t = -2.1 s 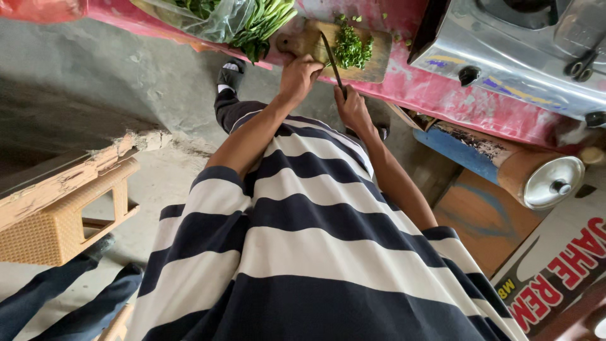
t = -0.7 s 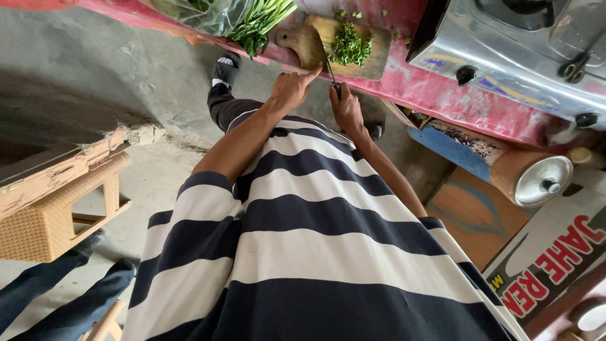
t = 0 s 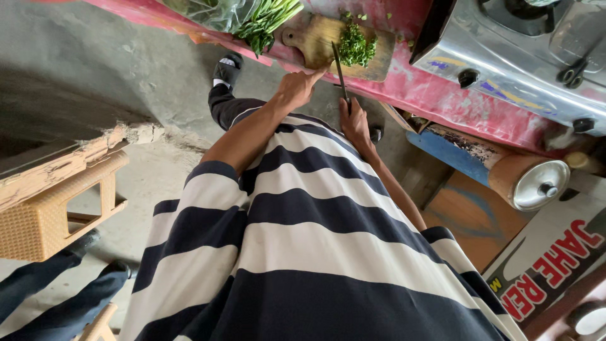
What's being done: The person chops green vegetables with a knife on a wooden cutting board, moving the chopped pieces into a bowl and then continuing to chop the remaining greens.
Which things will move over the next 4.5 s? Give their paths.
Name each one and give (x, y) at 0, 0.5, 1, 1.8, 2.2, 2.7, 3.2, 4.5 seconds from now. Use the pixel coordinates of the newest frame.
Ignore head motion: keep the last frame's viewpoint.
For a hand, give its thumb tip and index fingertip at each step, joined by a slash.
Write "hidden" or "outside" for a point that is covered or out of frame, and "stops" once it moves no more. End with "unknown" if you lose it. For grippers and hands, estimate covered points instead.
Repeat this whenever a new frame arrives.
left hand: (311, 89)/(329, 62) (310, 89)/(327, 62) (309, 85)/(323, 64) (309, 93)/(327, 61) (308, 94)/(324, 63) (306, 91)/(323, 68) (304, 96)/(321, 66) (303, 98)/(321, 66)
right hand: (342, 101)/(345, 107) (340, 102)/(345, 108) (335, 96)/(341, 93) (337, 104)/(346, 96) (337, 97)/(344, 96) (336, 113)/(337, 104) (341, 97)/(339, 86) (329, 96)/(336, 92)

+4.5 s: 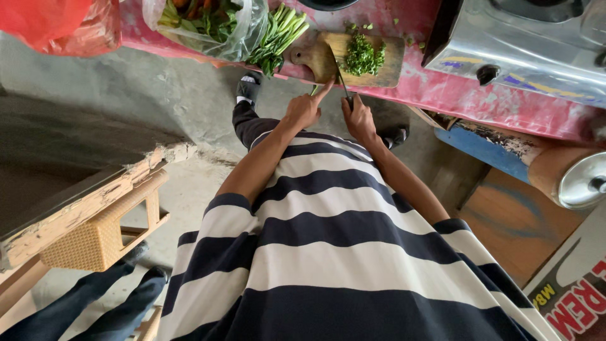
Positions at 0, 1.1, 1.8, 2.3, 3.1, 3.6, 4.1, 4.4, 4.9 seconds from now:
dark kitchen knife: (342, 80) (343, 82) (336, 67) (342, 85) (344, 74) (343, 81) (359, 81) (355, 82) (349, 85)
right hand: (342, 105)/(350, 101) (346, 104)/(353, 106) (337, 91)/(346, 91) (347, 116)/(347, 108) (346, 103)/(349, 94) (345, 106)/(352, 105) (356, 101)/(360, 109) (355, 105)/(358, 111) (351, 106)/(353, 118)

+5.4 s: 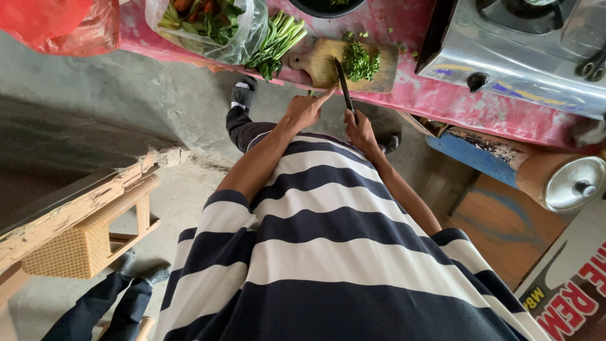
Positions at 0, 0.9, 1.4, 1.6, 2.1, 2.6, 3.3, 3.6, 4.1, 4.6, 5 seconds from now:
dark kitchen knife: (346, 90) (345, 91) (353, 91) (347, 91) (344, 93) (342, 91) (360, 94) (368, 92) (357, 104) (362, 97) (356, 94)
left hand: (316, 109)/(334, 84) (314, 107)/(334, 83) (315, 105)/(335, 82) (317, 106)/(334, 80) (317, 103)/(327, 80) (316, 104)/(328, 79) (344, 107)/(346, 65) (332, 101)/(339, 68) (336, 107)/(340, 76) (332, 92)/(326, 67) (335, 90)/(333, 77)
right hand: (348, 111)/(347, 123) (348, 112)/(354, 119) (352, 110)/(357, 116) (349, 112)/(356, 121) (347, 115)/(354, 124) (345, 113)/(352, 118) (363, 109)/(355, 123) (377, 105)/(364, 120) (367, 115)/(358, 132) (367, 115)/(358, 131) (356, 115)/(362, 113)

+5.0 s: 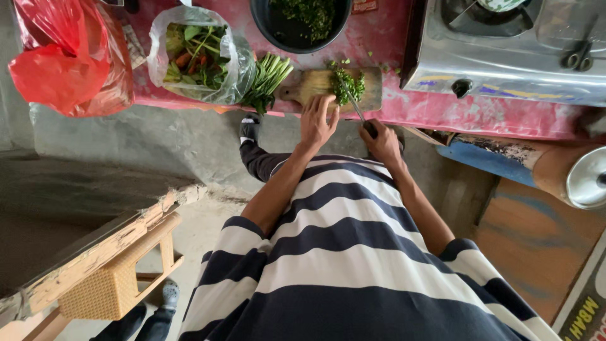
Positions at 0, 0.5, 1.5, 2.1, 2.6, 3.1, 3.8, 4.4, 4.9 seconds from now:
dark kitchen knife: (358, 110) (351, 112) (362, 103) (339, 111) (335, 112) (347, 107) (343, 103) (340, 112) (339, 114)
green vegetable stalk: hidden hidden hidden hidden hidden (280, 72) (313, 96) stops
left hand: (337, 108)/(333, 97) (340, 123)/(351, 98) (333, 114)/(333, 91) (297, 86)/(292, 78) (290, 80)/(286, 66) (289, 79)/(286, 73) (318, 97)/(318, 91) stops
right hand: (360, 129)/(366, 126) (360, 129)/(363, 119) (367, 128)/(373, 123) (345, 131)/(349, 138) (342, 130)/(348, 136) (350, 127)/(355, 135) (347, 124)/(352, 127) (342, 132)/(350, 135) (342, 135)/(350, 136)

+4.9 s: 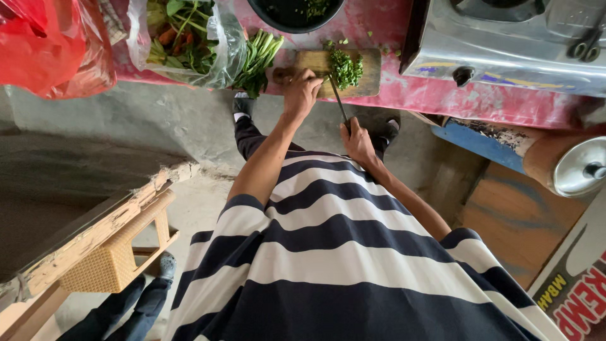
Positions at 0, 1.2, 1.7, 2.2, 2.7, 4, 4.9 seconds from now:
dark kitchen knife: (340, 104) (333, 86) (344, 93) (351, 94) (354, 90) (367, 96) (365, 99)
left hand: (320, 85)/(321, 81) (318, 90)/(323, 86) (318, 90)/(320, 84) (332, 77)/(330, 66) (331, 74)/(330, 68) (351, 39)/(345, 32) (339, 36)/(339, 35)
right hand: (341, 126)/(350, 128) (336, 111)/(344, 111) (342, 113)/(349, 115) (348, 115)/(353, 120) (351, 114)/(356, 118) (357, 119)/(363, 117) (358, 124)/(364, 135)

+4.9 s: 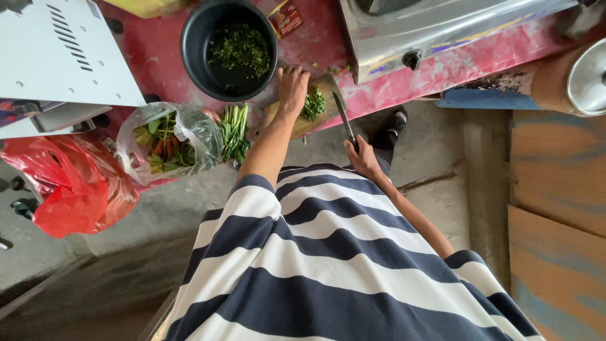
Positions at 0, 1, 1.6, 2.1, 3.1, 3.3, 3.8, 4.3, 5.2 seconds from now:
dark kitchen knife: (345, 120) (341, 123) (333, 132) (326, 130) (332, 125) (328, 128) (319, 137) (318, 136) (312, 128)
green vegetable stalk: hidden hidden hidden hidden hidden (253, 117) (286, 125) (295, 122) (293, 121)
left hand: (306, 78)/(306, 76) (308, 112)/(310, 105) (292, 126)/(289, 123) (295, 131)/(292, 126) (260, 120)/(258, 118) (257, 119)/(255, 116) (289, 127)/(287, 124) (296, 123)/(296, 121) (294, 127)/(296, 122)
right hand: (346, 143)/(355, 151) (339, 145)/(346, 153) (335, 149)/(341, 157) (329, 147)/(338, 155) (334, 143)/(342, 152) (336, 152)/(333, 145) (324, 151)/(331, 147) (323, 151)/(331, 150) (320, 144)/(328, 143)

